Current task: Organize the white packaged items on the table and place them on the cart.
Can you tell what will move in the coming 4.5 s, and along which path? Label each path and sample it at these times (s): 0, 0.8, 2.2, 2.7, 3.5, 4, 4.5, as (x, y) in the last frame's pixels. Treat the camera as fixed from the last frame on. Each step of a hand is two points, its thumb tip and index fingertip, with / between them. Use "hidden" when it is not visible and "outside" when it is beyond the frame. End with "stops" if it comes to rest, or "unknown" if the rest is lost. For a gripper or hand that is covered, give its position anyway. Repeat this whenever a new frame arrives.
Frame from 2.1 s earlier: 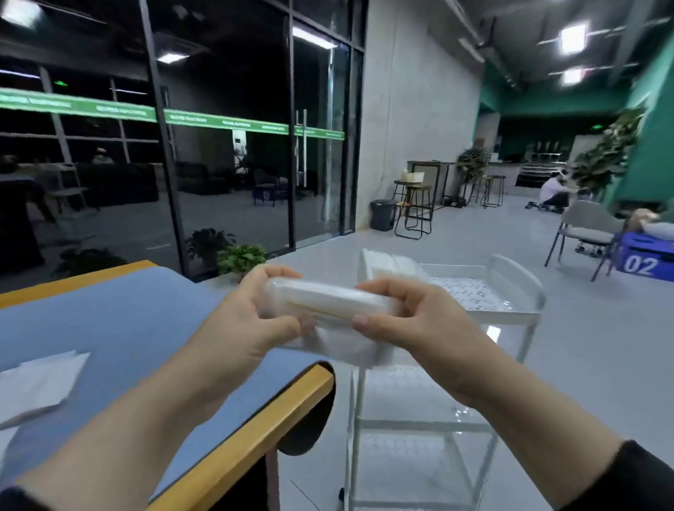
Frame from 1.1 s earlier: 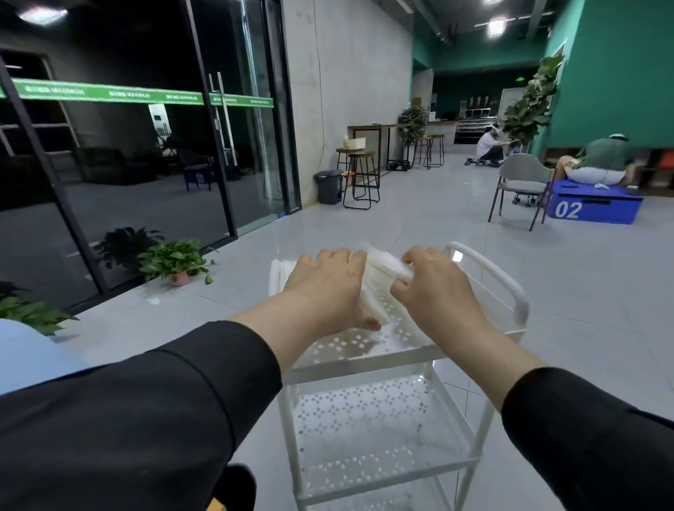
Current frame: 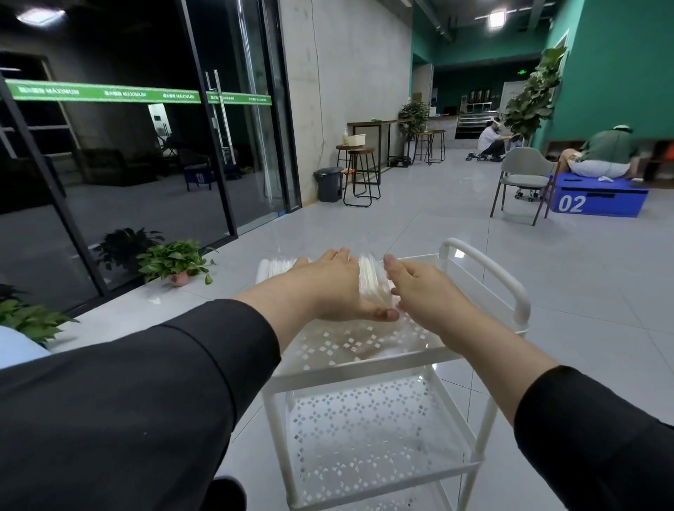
stack of white plastic-wrapped packets: (376, 282) (361, 279) (357, 301) hidden hidden hidden hidden
left hand: (395, 315)/(355, 253) (380, 313)/(352, 241) (225, 274)/(219, 266) unknown
right hand: (384, 253)/(389, 282) (375, 262)/(367, 288) (363, 236)/(356, 232) unknown

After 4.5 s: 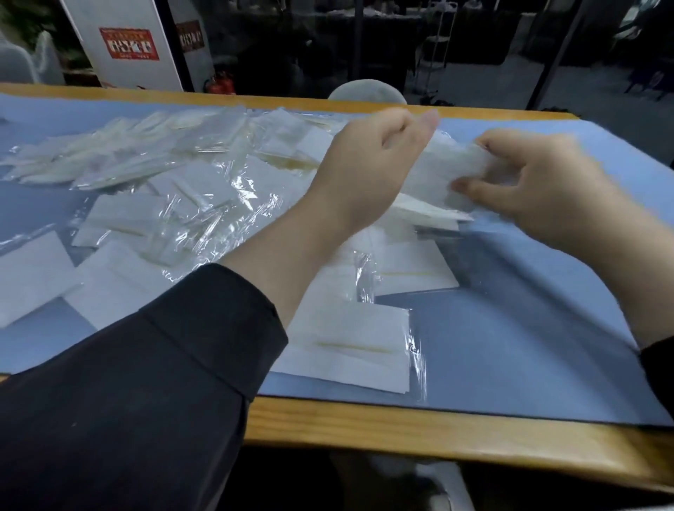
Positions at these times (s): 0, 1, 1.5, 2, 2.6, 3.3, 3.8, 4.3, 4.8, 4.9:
stack of white plastic-wrapped packets: (444, 177) (441, 199) (456, 149) (277, 229) (183, 181) (189, 178) (405, 266) (440, 266) (509, 300) (510, 304)
left hand: (424, 110)/(394, 161) (420, 152)/(422, 171) (420, 159)/(426, 144) (236, 249)/(238, 234) (157, 215)/(127, 206) (160, 216)/(137, 203) (355, 193)/(380, 229) (417, 230)/(411, 252) (450, 217)/(468, 233) (449, 202)/(476, 240)
right hand: (454, 183)/(469, 178) (450, 211)/(458, 167) (460, 160)/(473, 119) (362, 383)/(363, 276) (285, 326)/(313, 224) (336, 252)/(335, 210) (416, 304)/(451, 182) (419, 304)/(466, 164) (507, 315)/(533, 251) (513, 316)/(535, 258)

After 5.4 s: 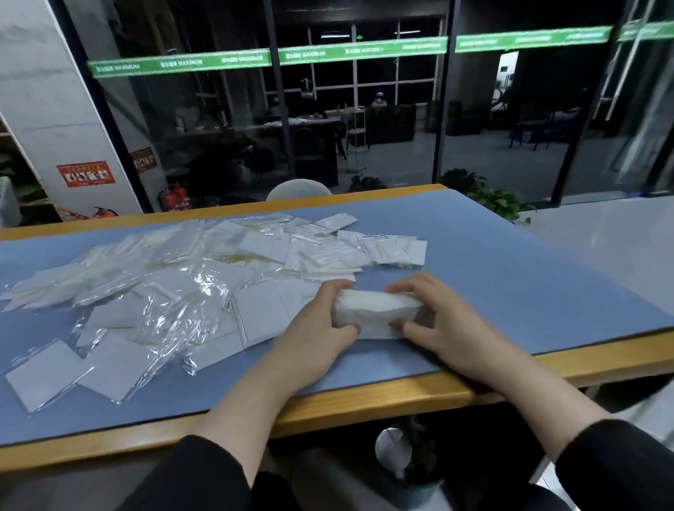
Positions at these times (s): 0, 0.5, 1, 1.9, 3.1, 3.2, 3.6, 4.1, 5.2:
stack of white plastic-wrapped packets: (376, 313) (434, 282) outside outside outside outside hidden hidden hidden
stack of white plastic-wrapped packets: hidden hidden hidden hidden hidden hidden hidden (350, 242) (384, 205)
left hand: (360, 324)/(356, 283) (410, 290)/(410, 255) outside outside outside outside (611, 200)/(591, 186) (317, 251)/(301, 236) (337, 216)/(329, 198)
right hand: (396, 322)/(386, 291) (459, 294)/(445, 259) outside outside outside outside outside (355, 255)/(348, 223) (404, 208)/(390, 209)

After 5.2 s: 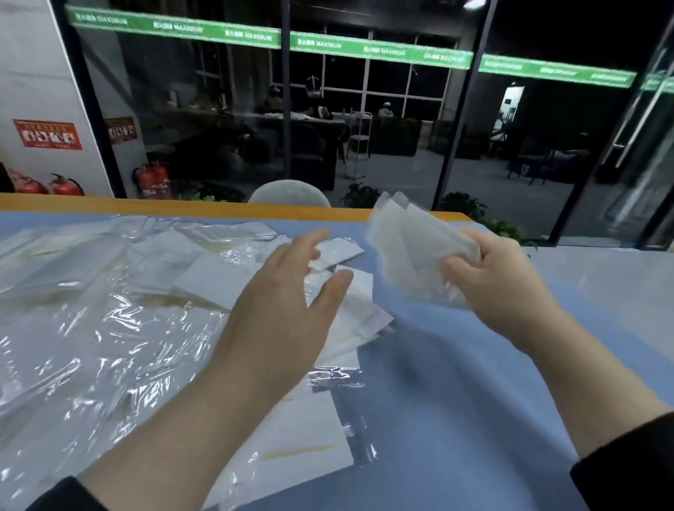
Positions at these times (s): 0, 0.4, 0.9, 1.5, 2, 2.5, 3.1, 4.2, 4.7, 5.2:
stack of white plastic-wrapped packets: (419, 251) (363, 310) (356, 329) (353, 288) (258, 258) (254, 256) (287, 276) (333, 311) (196, 267) (75, 400)
left hand: (346, 268)/(335, 231) (334, 248)/(334, 297) (325, 251)/(338, 281) (345, 309)/(335, 262) (240, 266)/(233, 246) (242, 266)/(227, 233) (253, 280)/(268, 255) (312, 334)/(317, 299) (165, 307)/(153, 280) (31, 456)/(21, 397)
right hand: (450, 262)/(429, 261) (367, 331)/(371, 297) (368, 349)/(365, 325) (375, 285)/(376, 273) (342, 355)/(333, 293) (396, 257)/(391, 263) (344, 321)/(338, 318) (349, 314)/(334, 303) (310, 471)/(320, 378) (137, 472)/(267, 353)

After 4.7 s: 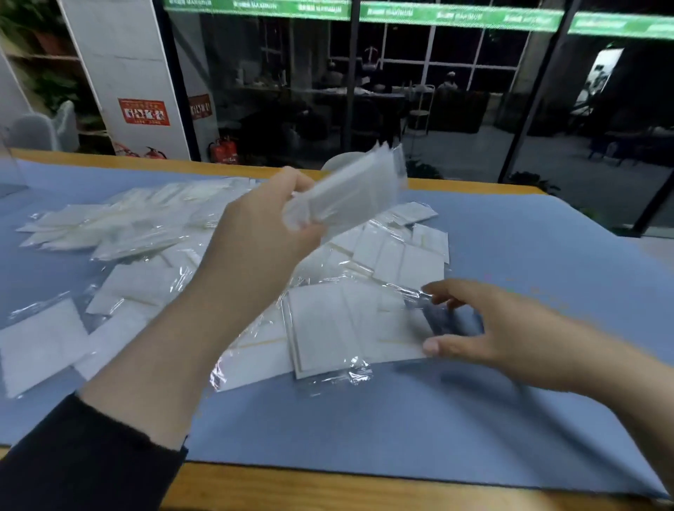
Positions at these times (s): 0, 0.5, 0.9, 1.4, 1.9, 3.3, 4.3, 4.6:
stack of white plastic-wrapped packets: (350, 194) (266, 279) (249, 266) (325, 309) (350, 325) (275, 291) (329, 195) (324, 191)
left hand: (324, 223)/(323, 200) (243, 309)/(237, 272) (227, 302)/(203, 265) (281, 325)/(291, 291) (314, 274)/(321, 285) (250, 320)/(232, 267) (304, 214)/(293, 168) (300, 212)/(288, 166)
right hand: (423, 344)/(419, 295) (304, 329)/(377, 274) (359, 299)/(375, 226) (369, 341)/(360, 293) (360, 331)/(376, 262) (397, 321)/(414, 315) (380, 267)/(395, 234) (437, 223)/(432, 234)

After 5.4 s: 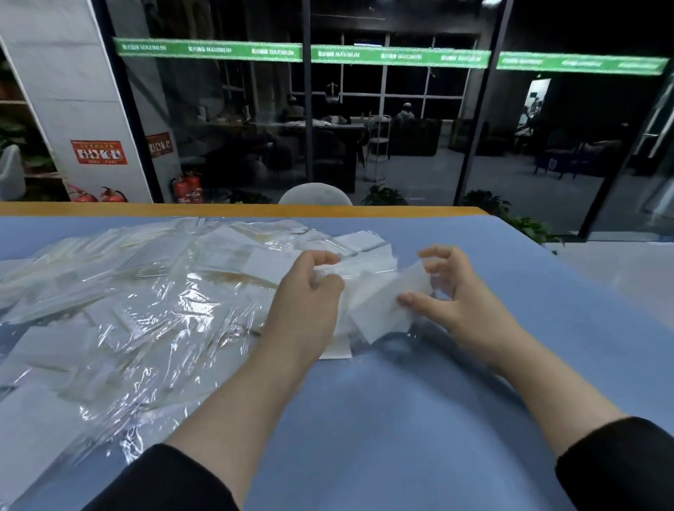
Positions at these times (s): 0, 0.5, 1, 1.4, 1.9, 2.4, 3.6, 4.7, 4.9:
stack of white plastic-wrapped packets: (360, 284) (390, 310) (381, 322) (381, 304) (299, 229) (284, 218) (239, 197) (253, 205) (254, 207)
small bunch of white plastic-wrapped packets: hidden hidden hidden hidden (305, 335) (305, 335) (305, 321) (337, 281) (323, 311)
left hand: (338, 274)/(345, 260) (377, 284)/(366, 286) (354, 273)/(358, 284) (372, 328)/(374, 285) (280, 258)/(277, 228) (271, 251)/(261, 220) (237, 224)/(216, 203) (251, 230)/(232, 205) (252, 230)/(233, 204)
right hand: (399, 295)/(413, 260) (387, 330)/(391, 266) (380, 337)/(376, 292) (401, 314)/(386, 289) (346, 327)/(355, 258) (355, 261)/(351, 267) (289, 344)/(293, 256) (323, 276)/(313, 234) (324, 308)/(318, 273)

